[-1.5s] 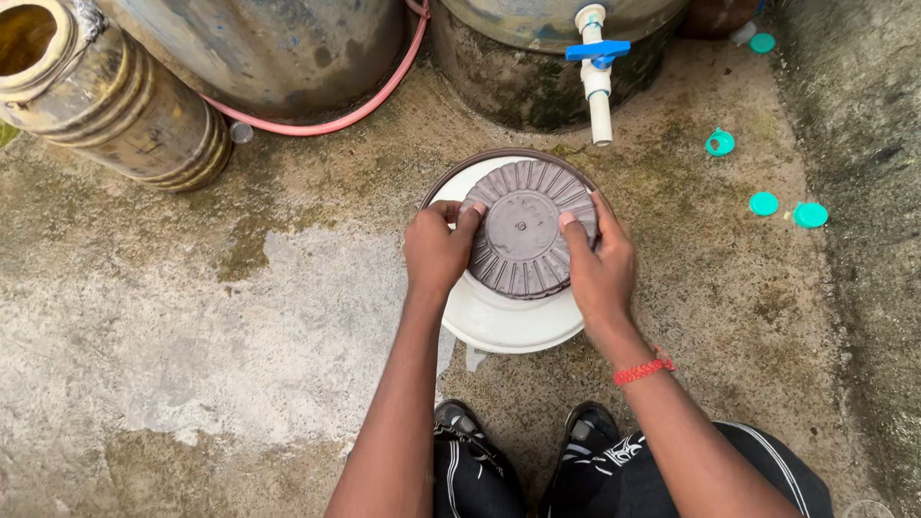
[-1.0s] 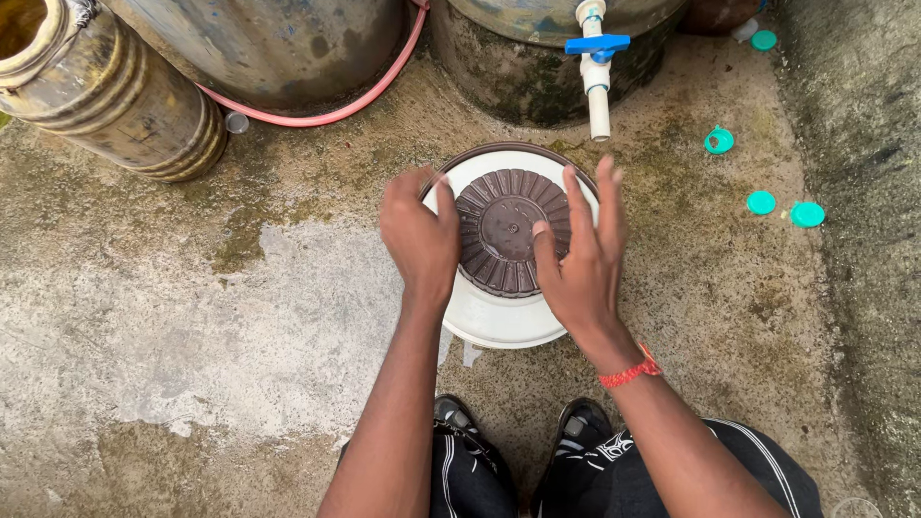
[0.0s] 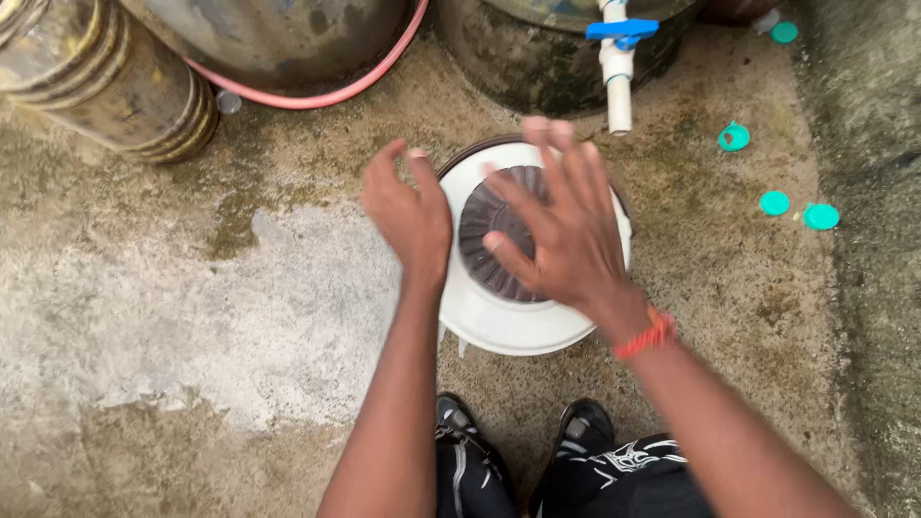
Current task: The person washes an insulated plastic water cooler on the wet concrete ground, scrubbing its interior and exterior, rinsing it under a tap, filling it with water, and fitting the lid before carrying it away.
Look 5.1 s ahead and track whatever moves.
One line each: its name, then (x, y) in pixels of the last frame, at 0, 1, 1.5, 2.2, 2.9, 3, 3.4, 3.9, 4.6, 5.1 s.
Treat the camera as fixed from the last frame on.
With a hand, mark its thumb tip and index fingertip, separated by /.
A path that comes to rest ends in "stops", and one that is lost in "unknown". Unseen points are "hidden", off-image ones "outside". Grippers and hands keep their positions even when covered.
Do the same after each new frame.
round brown ribbed lid: (515, 233) (536, 228) (543, 223) (549, 231) (548, 239) (553, 238) (522, 228) (509, 218) (513, 230) (518, 229)
left hand: (420, 153)/(404, 143) (459, 149)/(471, 151) (441, 170)/(455, 169) (500, 207)/(485, 220) (508, 217)/(466, 248) (512, 212)/(468, 243) (479, 194)/(447, 226) (464, 190)/(432, 220) (471, 208)/(440, 244) (493, 215)/(449, 212)
right hand: (492, 240)/(496, 174) (483, 255)/(490, 185) (598, 74)/(596, 57) (564, 239)/(610, 191) (574, 241)/(578, 227) (578, 246)/(586, 229) (552, 245)/(596, 223) (552, 241)/(579, 208) (562, 248)/(581, 219) (551, 215)/(576, 168)

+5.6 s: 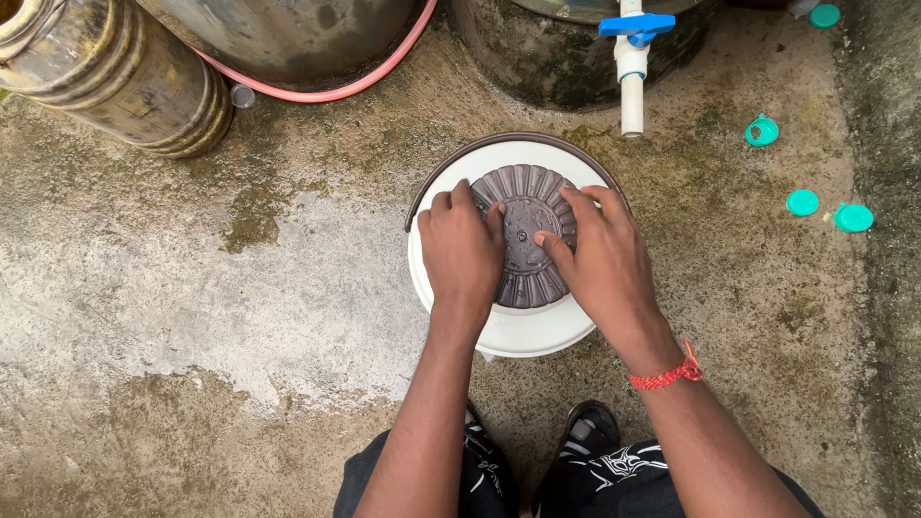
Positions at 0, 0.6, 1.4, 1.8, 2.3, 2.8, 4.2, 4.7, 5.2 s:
round brown ribbed lid: (521, 236) (520, 237) (516, 236) (510, 239) stops
left hand: (497, 210)/(461, 191) (491, 239)/(456, 247) (490, 212)/(448, 210) (481, 216)/(443, 237) (480, 213)/(441, 214) (485, 211)/(444, 202) (481, 334)/(460, 189) (489, 307)/(454, 176) (471, 241)/(437, 256)
right hand: (541, 238)/(570, 191) (528, 241)/(550, 184) (550, 232)/(587, 184) (532, 234)/(554, 176) (529, 237)/(552, 184) (536, 237)/(552, 194) (519, 246)/(539, 192) (512, 252)/(535, 197) (512, 250)/(551, 191)

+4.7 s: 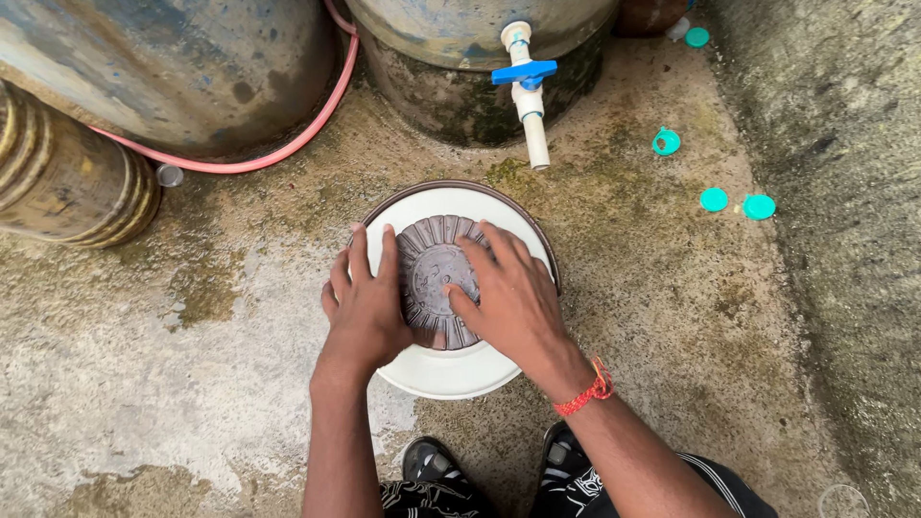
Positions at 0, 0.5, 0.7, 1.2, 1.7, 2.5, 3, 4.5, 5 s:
white and brown water cooler: (450, 305) (450, 305) (450, 305) (450, 305) (450, 305) (450, 305) (450, 305) (456, 287) (458, 288)
left hand: (440, 349)/(385, 228) (413, 286)/(383, 307) (410, 279)/(370, 287) (429, 302)/(391, 316) (455, 339)/(382, 261) (453, 365)/(387, 254) (325, 263)/(296, 259) (377, 256)/(355, 232) (381, 252)/(355, 233)
right hand: (451, 292)/(465, 236) (451, 291)/(478, 228) (456, 286)/(484, 221) (464, 276)/(499, 220) (489, 249)/(500, 225) (518, 261)/(508, 233) (533, 228)/(528, 215) (537, 231)/(544, 220) (544, 241)/(553, 224)

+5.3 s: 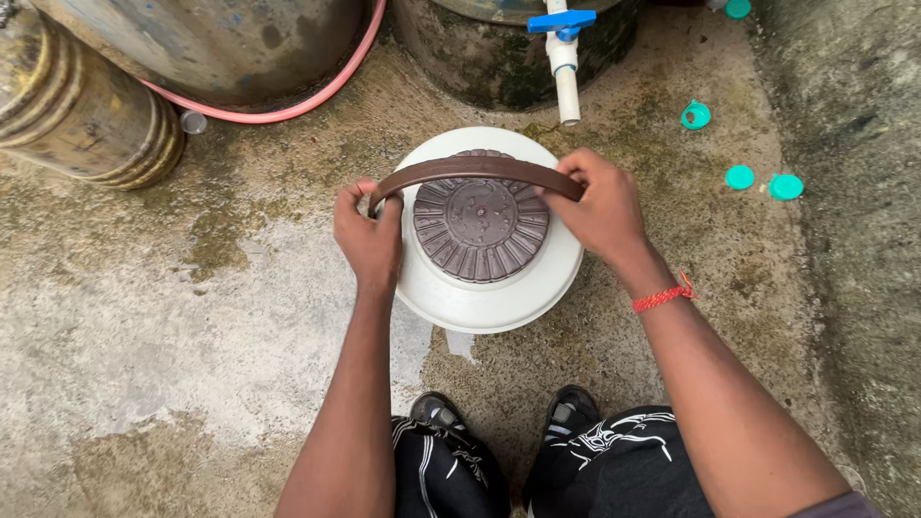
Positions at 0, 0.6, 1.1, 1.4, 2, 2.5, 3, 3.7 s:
white and brown water cooler: (481, 242) (436, 228) (228, 251) (244, 252) (422, 181) (430, 196) (452, 228) (417, 298)
round brown ribbed lid: (481, 214) (424, 201) (217, 202) (225, 203) (375, 135) (410, 153) hidden hidden
left hand: (393, 189)/(375, 183) (305, 147)/(311, 171) (111, 246)/(90, 253) (128, 223)/(106, 250) (262, 161)/(223, 163) (349, 173)/(321, 176) (346, 180)/(327, 198) (294, 263)/(275, 276)
right hand: (540, 190)/(558, 180) (482, 170)/(496, 138) (537, 135)/(545, 118) (527, 153)/(533, 143) (534, 236)/(496, 242) (533, 256)/(491, 271) (550, 235)/(531, 272) (444, 292)/(465, 291)

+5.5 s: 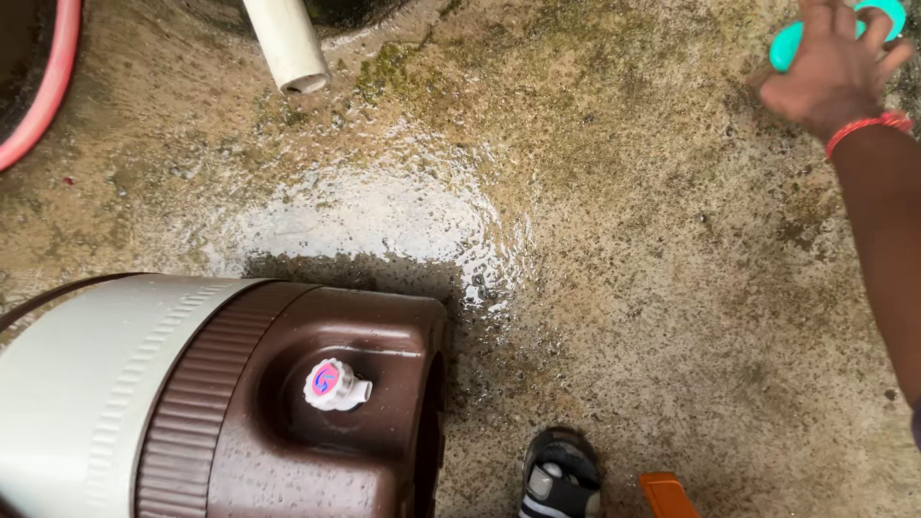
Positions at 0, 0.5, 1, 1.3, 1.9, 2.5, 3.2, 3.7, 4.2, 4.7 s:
white and brown water cooler: (202, 403) (207, 402) (213, 401) (201, 401) (197, 397) (193, 397) (190, 394) (188, 392) stops
teal plastic cap: (787, 48) (746, 108) (526, 365) (427, 450) (452, 406) (438, 410) (437, 376) (432, 376) (429, 381) (426, 395)
right hand: (745, 71)/outside (712, 116)/(741, 49) (536, 359)/(525, 355) (436, 449)/(434, 441) (452, 407)/(450, 405) (439, 407)/(437, 409) (447, 379)/(439, 376) (426, 384)/(431, 371) (425, 392)/(429, 378) (423, 405)/(427, 390)

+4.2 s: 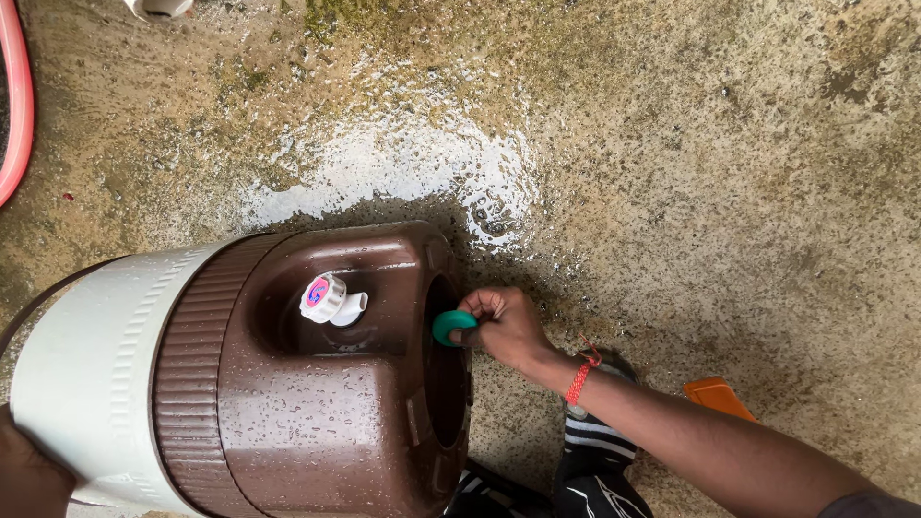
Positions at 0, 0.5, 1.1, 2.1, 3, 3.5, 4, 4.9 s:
white and brown water cooler: (237, 374) (234, 372) (237, 373) (352, 312) (35, 511) (139, 434) (330, 391) (213, 315)
round brown ribbed lid: hidden hidden hidden hidden (143, 473) (33, 386) (320, 383) (24, 282)
teal plastic cap: (453, 327) (453, 340) (534, 269) (513, 115) (747, 80) stops
left hand: (40, 388)/(58, 405) (45, 381)/(62, 398) (46, 384)/(66, 400) (145, 274)/(141, 300) outside/(70, 485) outside/(17, 466) (260, 342)/(142, 299) outside/(39, 325)
right hand: (455, 338)/(457, 323) (456, 350)/(456, 335) (532, 281)/(533, 258) (540, 113)/(499, 80) (321, 254)/outside (209, 364)/(293, 126) (381, 325)/(402, 222) (296, 233)/(295, 197)

